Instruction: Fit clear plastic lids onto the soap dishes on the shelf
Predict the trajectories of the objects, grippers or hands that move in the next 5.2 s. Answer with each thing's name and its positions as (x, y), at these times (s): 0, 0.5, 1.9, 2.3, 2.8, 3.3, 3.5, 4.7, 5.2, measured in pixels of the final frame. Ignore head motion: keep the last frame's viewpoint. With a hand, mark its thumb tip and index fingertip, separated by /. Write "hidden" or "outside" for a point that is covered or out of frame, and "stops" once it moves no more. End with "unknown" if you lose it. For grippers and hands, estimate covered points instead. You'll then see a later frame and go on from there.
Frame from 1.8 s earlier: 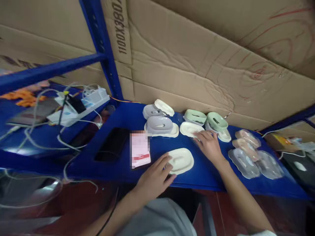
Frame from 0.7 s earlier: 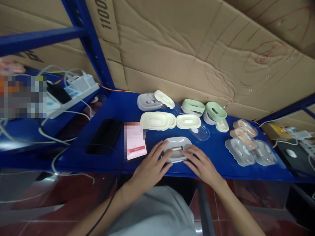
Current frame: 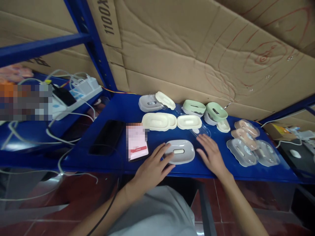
grey slotted soap dish: (179, 151) (179, 152) (179, 155) (184, 155) (270, 137) (261, 138) (264, 140) stops
clear plastic lid: (200, 132) (204, 141) (179, 152) (184, 152) (271, 135) (262, 135) (265, 137) stops
cream soap dish base: (156, 121) (156, 121) (156, 121) (156, 121) (156, 121) (156, 121) (156, 121) (172, 143) (170, 145)
cream soap dish base: (165, 100) (165, 100) (165, 100) (165, 100) (165, 100) (165, 100) (165, 100) (159, 96) (170, 97)
left hand: (173, 165)/(175, 155) (171, 163)/(174, 150) (170, 166)/(172, 145) (171, 163)/(172, 145) (169, 160)/(172, 151) (169, 160)/(172, 152) (168, 145)/(171, 134) (170, 163)/(179, 156) (169, 162)/(177, 157)
right hand: (196, 151)/(194, 139) (222, 138)/(214, 139) (181, 169)/(178, 148) (186, 167)/(183, 148) (259, 139)/(278, 132) (250, 132)/(270, 122) (192, 131)/(190, 123) (152, 103)/(153, 96) (175, 89)/(175, 87)

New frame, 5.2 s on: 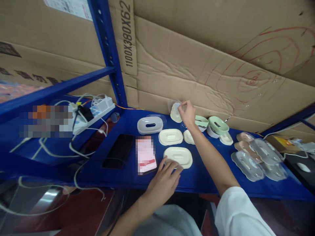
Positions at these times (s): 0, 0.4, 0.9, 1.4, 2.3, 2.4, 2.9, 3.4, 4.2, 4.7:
cream soap dish base: (178, 157) (181, 158) (185, 159) (185, 158) (187, 160) (188, 159) (189, 159) (188, 164) (188, 166) hidden
cream soap dish base: (176, 113) (177, 124) stops
clear plastic lid: (174, 107) (192, 150) (189, 157) (189, 156) (190, 158) (191, 157) (192, 157) (211, 154) (217, 153) (217, 153)
green slotted soap dish: (201, 121) (201, 121) (201, 121) (201, 121) (201, 121) (201, 121) (201, 121) (201, 121) (198, 145) (188, 161)
left hand: (177, 175)/(185, 170) (176, 172)/(183, 161) (177, 171)/(179, 156) (179, 172)/(181, 158) (179, 172)/(182, 159) (179, 172)/(182, 159) (179, 172)/(182, 157) (181, 175)/(182, 171) (179, 174)/(183, 162) (179, 173)/(185, 166)
right hand: (181, 105)/(180, 104) (195, 153)/(191, 150) (186, 173)/(179, 162) (188, 170)/(185, 154) (191, 171)/(189, 157) (191, 170)/(190, 156) (193, 170)/(194, 154) (212, 165)/(216, 154) (201, 158)/(196, 150) (189, 177)/(182, 166)

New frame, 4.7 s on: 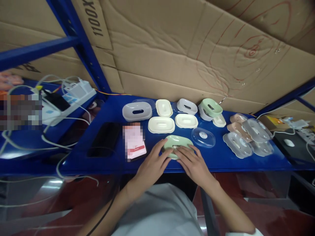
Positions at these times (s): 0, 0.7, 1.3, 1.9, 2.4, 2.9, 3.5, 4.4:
cream soap dish base: (161, 125) (161, 125) (161, 125) (161, 125) (161, 125) (161, 125) (170, 138) (166, 148)
clear plastic lid: (203, 137) (202, 136) (178, 145) (187, 140) (246, 134) (245, 134) (248, 136) (248, 136)
green slotted soap dish: (178, 146) (177, 147) (178, 148) (186, 143) (246, 136) (244, 136) (247, 138) (247, 138)
grey slotted soap dish: (187, 106) (187, 106) (187, 106) (187, 106) (187, 106) (187, 106) (187, 106) (175, 139)
left hand: (169, 157)/(175, 150) (169, 158)/(172, 150) (170, 157)/(169, 140) (169, 158)/(172, 142) (169, 158)/(172, 149) (171, 155)/(174, 143) (167, 152)/(175, 144) (165, 153)/(170, 137)
right hand: (180, 160)/(172, 150) (203, 145)/(205, 133) (181, 160)/(178, 147) (192, 153)/(195, 138) (244, 140)/(260, 136) (239, 139)/(255, 131) (187, 122)/(184, 116) (183, 149)/(177, 145)

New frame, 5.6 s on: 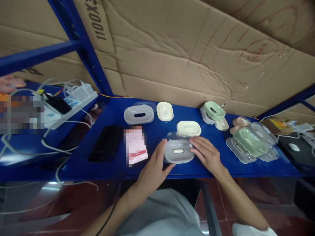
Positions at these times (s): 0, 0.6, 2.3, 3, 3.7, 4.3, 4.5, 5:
cream soap dish base: (189, 128) (189, 128) (189, 128) (189, 128) (189, 128) (189, 128) (189, 128) (175, 126)
clear plastic lid: (251, 140) (251, 140) (251, 140) (243, 136) (217, 113) (225, 117) hidden hidden
green slotted soap dish: (251, 142) (251, 142) (251, 142) (242, 138) (216, 115) (219, 119) stops
grey slotted soap dish: (178, 151) (179, 153) (183, 155) (183, 155) (183, 155) (201, 134) (224, 110) (224, 114)
clear plastic lid: (180, 138) (180, 151) (183, 152) (183, 153) (183, 153) (202, 131) (225, 107) (224, 111)
green slotted soap dish: (214, 110) (214, 110) (213, 109) (190, 106) stops
grey slotted soap dish: (207, 118) (207, 118) (205, 117) (193, 117) stops
left hand: (172, 163)/(166, 141) (170, 162)/(173, 148) (173, 166)/(176, 151) (173, 166)/(176, 151) (173, 167)/(176, 152) (183, 158)/(182, 137) (180, 162)/(184, 144) (181, 152)/(182, 137)
right hand: (192, 151)/(189, 141) (191, 165)/(186, 155) (212, 111)/(221, 110) (238, 141)/(248, 132) (216, 115)/(220, 110) (205, 143)/(209, 124) (219, 115)/(232, 108) (210, 116)/(214, 108)

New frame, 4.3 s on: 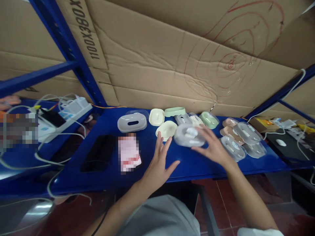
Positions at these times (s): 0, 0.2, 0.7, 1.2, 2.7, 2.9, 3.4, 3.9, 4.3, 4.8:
cream soap dish base: (166, 130) (166, 130) (165, 130) (169, 154) hidden hidden hidden hidden hidden hidden
grey slotted soap dish: (190, 136) (211, 113) (211, 116) stops
clear plastic lid: (190, 134) (212, 110) (212, 114) stops
green slotted soap dish: (175, 111) (175, 111) (175, 111) (175, 111) (167, 155) (166, 156) (166, 157) (166, 158) (167, 157) (169, 159)
clear plastic lid: (139, 113) (139, 113) (139, 113) (139, 113) (139, 113) (139, 113) (139, 113) (138, 114) (169, 128) (170, 156)
left hand: (174, 160)/(171, 140) (172, 165)/(174, 147) (173, 156)/(173, 140) (164, 164)/(165, 159) (164, 168)/(165, 158) (164, 169)/(164, 160) (164, 170)/(164, 160) (164, 171)/(163, 161) (162, 170)/(162, 154) (162, 169)/(160, 149)
right hand: (194, 145)/(196, 126) (207, 118)/(218, 111) (198, 119)/(202, 112) (188, 129)/(186, 125) (177, 168)/(171, 162) (176, 169)/(170, 164) (153, 122)/(145, 111) (144, 119)/(140, 111) (175, 139)/(175, 127) (179, 169)/(173, 158)

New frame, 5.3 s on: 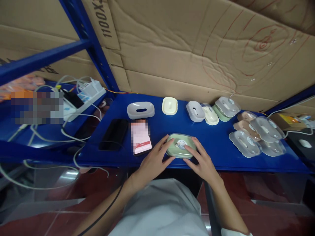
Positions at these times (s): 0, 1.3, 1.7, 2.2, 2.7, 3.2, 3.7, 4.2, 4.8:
cream soap dish base: (170, 106) (170, 106) (170, 106) (168, 114) (198, 132) (198, 133) (194, 143) hidden hidden
green slotted soap dish: (181, 146) (199, 110) (196, 105) stops
clear plastic lid: (181, 144) (199, 107) (196, 103) stops
grey slotted soap dish: (141, 110) (141, 110) (141, 110) (140, 110) (156, 112) (171, 125) (186, 134) (181, 140) (184, 144)
left hand: (172, 156)/(174, 139) (170, 154)/(173, 141) (169, 154)/(173, 146) (154, 122)/(156, 115) (169, 126)/(169, 119) (173, 133)/(176, 130) (186, 145)/(192, 139) (176, 149)/(180, 145) (177, 152)/(183, 145)
right hand: (186, 159)/(184, 146) (195, 115)/(208, 107) (191, 113)/(204, 101) (174, 123)/(173, 121) (212, 144)/(208, 143) (199, 146)/(197, 139) (194, 149)/(193, 137) (204, 120)/(209, 112) (220, 142)/(220, 137)

